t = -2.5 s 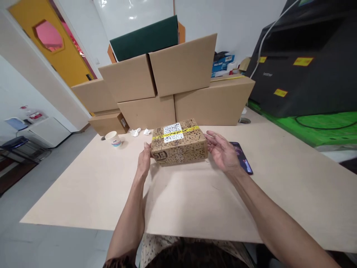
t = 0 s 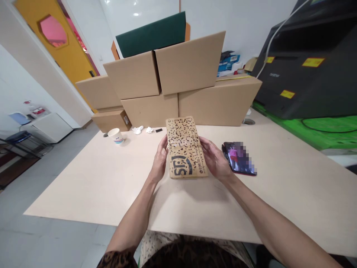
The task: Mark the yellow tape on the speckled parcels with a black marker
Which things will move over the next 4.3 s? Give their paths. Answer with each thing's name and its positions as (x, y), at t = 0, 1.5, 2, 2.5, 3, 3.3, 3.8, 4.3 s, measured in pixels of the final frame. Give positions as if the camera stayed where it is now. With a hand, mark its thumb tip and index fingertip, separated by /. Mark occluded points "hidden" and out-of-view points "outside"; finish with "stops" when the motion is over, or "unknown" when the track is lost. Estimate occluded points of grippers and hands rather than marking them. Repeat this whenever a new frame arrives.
speckled cardboard parcel with yellow tape: (186, 147) (197, 135) (188, 141) (178, 139) (176, 143) (178, 170) (177, 168) (187, 149)
left hand: (165, 148)/(168, 135) (175, 149)/(173, 146) (164, 143)/(170, 146) (152, 144)/(150, 135) (156, 145)/(151, 131) (168, 148)/(173, 140) stops
right hand: (209, 143)/(198, 138) (221, 134)/(221, 133) (212, 137)/(209, 140) (205, 140)/(200, 142) (198, 145)/(195, 146) (200, 144)/(193, 145) (208, 142)/(200, 146) (207, 141)/(199, 138)

